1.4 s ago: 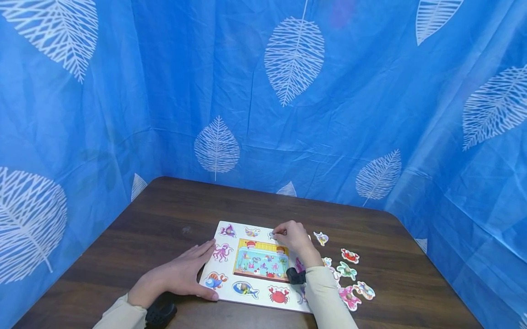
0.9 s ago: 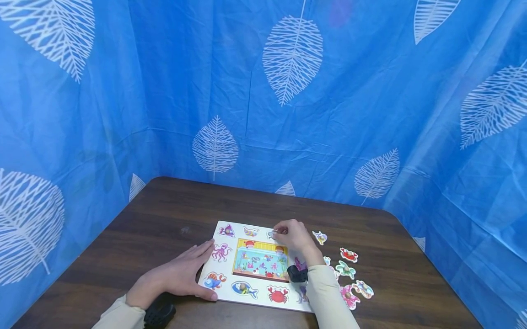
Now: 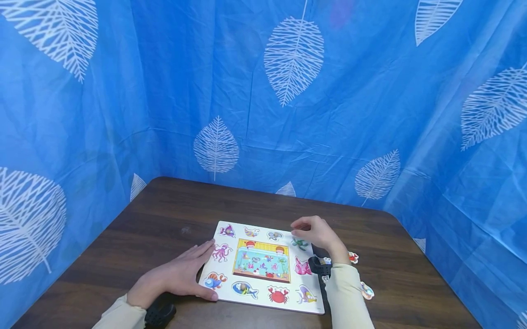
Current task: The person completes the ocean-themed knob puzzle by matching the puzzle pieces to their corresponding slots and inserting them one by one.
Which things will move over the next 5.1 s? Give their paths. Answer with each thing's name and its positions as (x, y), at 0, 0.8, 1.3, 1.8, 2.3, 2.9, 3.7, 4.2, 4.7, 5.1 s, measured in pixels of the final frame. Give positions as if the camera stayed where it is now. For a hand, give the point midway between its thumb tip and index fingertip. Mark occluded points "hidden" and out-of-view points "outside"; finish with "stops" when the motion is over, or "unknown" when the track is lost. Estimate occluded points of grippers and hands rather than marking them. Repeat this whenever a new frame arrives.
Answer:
small white and yellow sea-animal puzzle piece: (324, 261) (324, 261) (324, 261) (324, 261) (321, 261) (320, 260) (313, 246) (304, 240) (293, 234) (286, 232)
right hand: (294, 232) (311, 239) (318, 250) (321, 256) (322, 262) (322, 263) (315, 248) (306, 241) (297, 236) (290, 234)

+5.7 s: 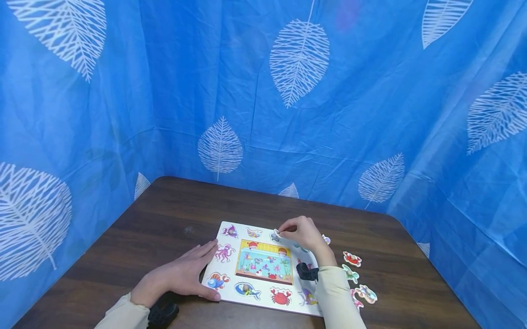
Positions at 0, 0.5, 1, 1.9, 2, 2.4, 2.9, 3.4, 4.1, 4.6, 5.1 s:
small white and yellow sea-animal puzzle piece: (278, 234) (271, 234) (263, 234) (253, 233) stops
right hand: (281, 235) (273, 235) (264, 235) (253, 235) (252, 235) (250, 235) (250, 235) (254, 235) (270, 236) (279, 238) (291, 240)

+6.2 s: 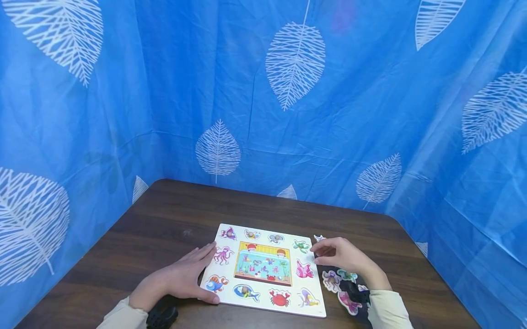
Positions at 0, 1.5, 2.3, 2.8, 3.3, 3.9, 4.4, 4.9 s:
pink octopus puzzle piece: (332, 281) (331, 280) (328, 275) (325, 270) (318, 261) (310, 254) (297, 250) (282, 247)
right hand: (315, 258) (332, 282) (328, 278) (324, 270) (318, 262) (308, 256) (296, 252) (280, 249)

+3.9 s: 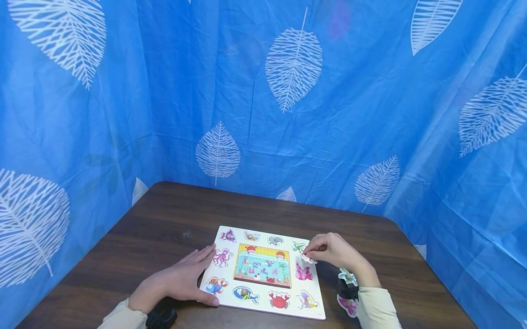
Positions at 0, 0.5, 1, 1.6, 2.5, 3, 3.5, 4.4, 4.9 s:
pink octopus puzzle piece: (309, 256) (296, 251) (281, 249) (267, 247) (246, 249) (236, 250) (226, 254) (219, 257) (219, 257)
right hand: (307, 257) (295, 254) (279, 250) (265, 249) (246, 250) (236, 250) (227, 253) (219, 256) (219, 257)

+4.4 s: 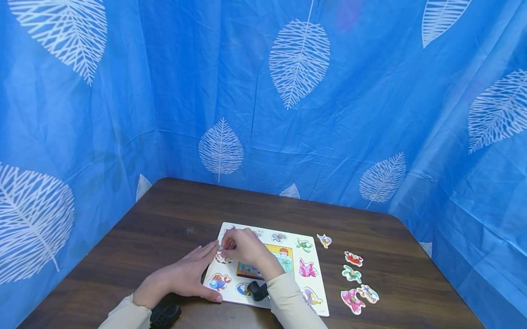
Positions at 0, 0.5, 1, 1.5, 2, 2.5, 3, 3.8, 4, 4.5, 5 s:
right hand: (223, 254) (223, 255) (222, 256) (223, 257) (230, 249) (246, 235) (259, 230) (286, 223) (292, 223) (307, 221) (317, 223)

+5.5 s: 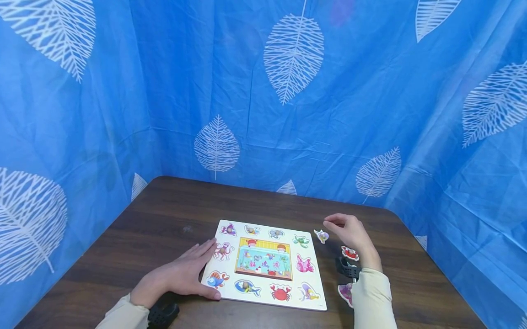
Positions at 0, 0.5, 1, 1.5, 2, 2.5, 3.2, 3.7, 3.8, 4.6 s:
red crab puzzle piece: (350, 253) (350, 253) (350, 253) (350, 253) (349, 251) (342, 245) (324, 241) (313, 245) (311, 247) (293, 267)
right hand: (327, 224) (339, 234) (348, 246) (352, 251) (351, 252) (343, 246) (325, 241) (312, 246) (309, 248) (294, 271)

